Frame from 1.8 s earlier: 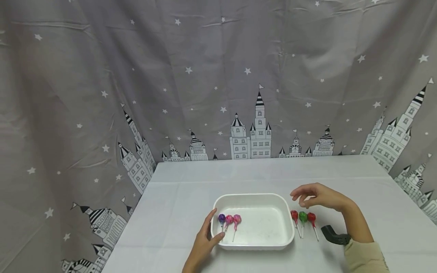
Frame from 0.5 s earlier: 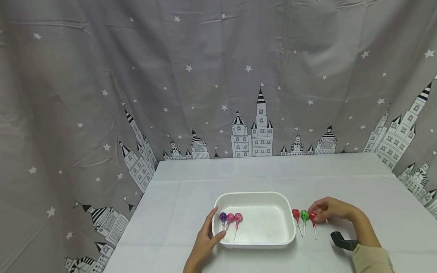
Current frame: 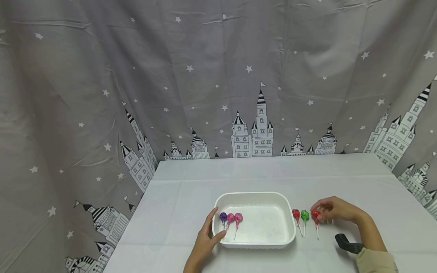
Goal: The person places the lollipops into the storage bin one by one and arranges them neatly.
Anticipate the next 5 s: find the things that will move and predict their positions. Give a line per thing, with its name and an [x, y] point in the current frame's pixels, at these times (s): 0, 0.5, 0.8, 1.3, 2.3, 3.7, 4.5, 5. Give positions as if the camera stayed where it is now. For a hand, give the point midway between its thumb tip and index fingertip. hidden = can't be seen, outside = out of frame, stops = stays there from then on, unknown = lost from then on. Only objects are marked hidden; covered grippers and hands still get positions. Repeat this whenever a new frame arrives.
red lollipop: [315, 216] [312, 201] [298, 191] [268, 196] [249, 214] [248, 217] stops
right hand: [306, 214] [303, 200] [289, 190] [259, 196] [241, 214] stops

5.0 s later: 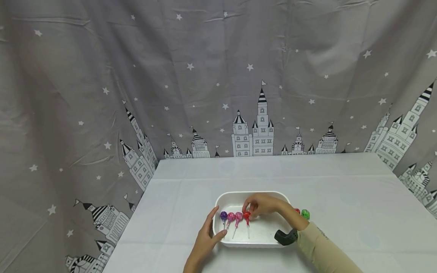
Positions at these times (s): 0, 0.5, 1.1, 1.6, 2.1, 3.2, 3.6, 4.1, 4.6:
right hand: [239, 215] [239, 213] [243, 206] [271, 193] [294, 197] [294, 213] [295, 214] [299, 214] [299, 211]

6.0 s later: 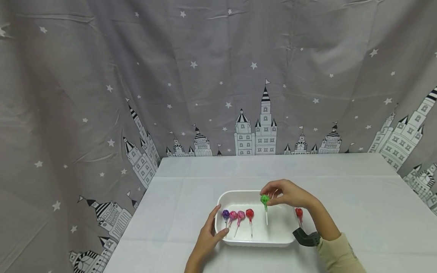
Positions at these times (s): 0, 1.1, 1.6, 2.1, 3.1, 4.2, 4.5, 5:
green lollipop: [264, 200] [258, 212] [258, 213] stops
right hand: [254, 200] [249, 210] [250, 212] [251, 213] [250, 212] [249, 214] [250, 214] [254, 210]

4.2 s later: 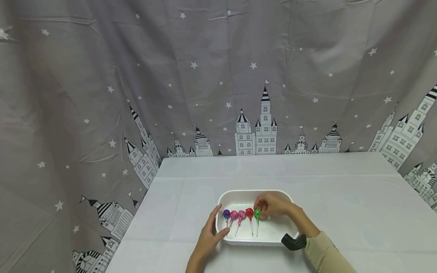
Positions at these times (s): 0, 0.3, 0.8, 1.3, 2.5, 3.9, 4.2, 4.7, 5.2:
red lollipop: hidden hidden hidden [300, 212] [299, 212] [300, 201] [294, 199] [279, 204] [267, 207]
right hand: [250, 214] [251, 213] [254, 209] [274, 200] [289, 210] [290, 200] [284, 198] [269, 203] [258, 206]

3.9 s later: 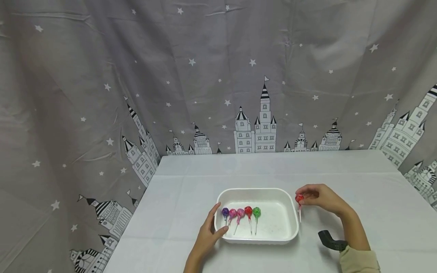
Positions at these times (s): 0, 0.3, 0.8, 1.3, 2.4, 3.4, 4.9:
red lollipop: [299, 199] [293, 198] [278, 202] [266, 205] [264, 210] stops
right hand: [289, 199] [283, 197] [268, 202] [257, 204] [254, 210] [256, 210] [257, 212]

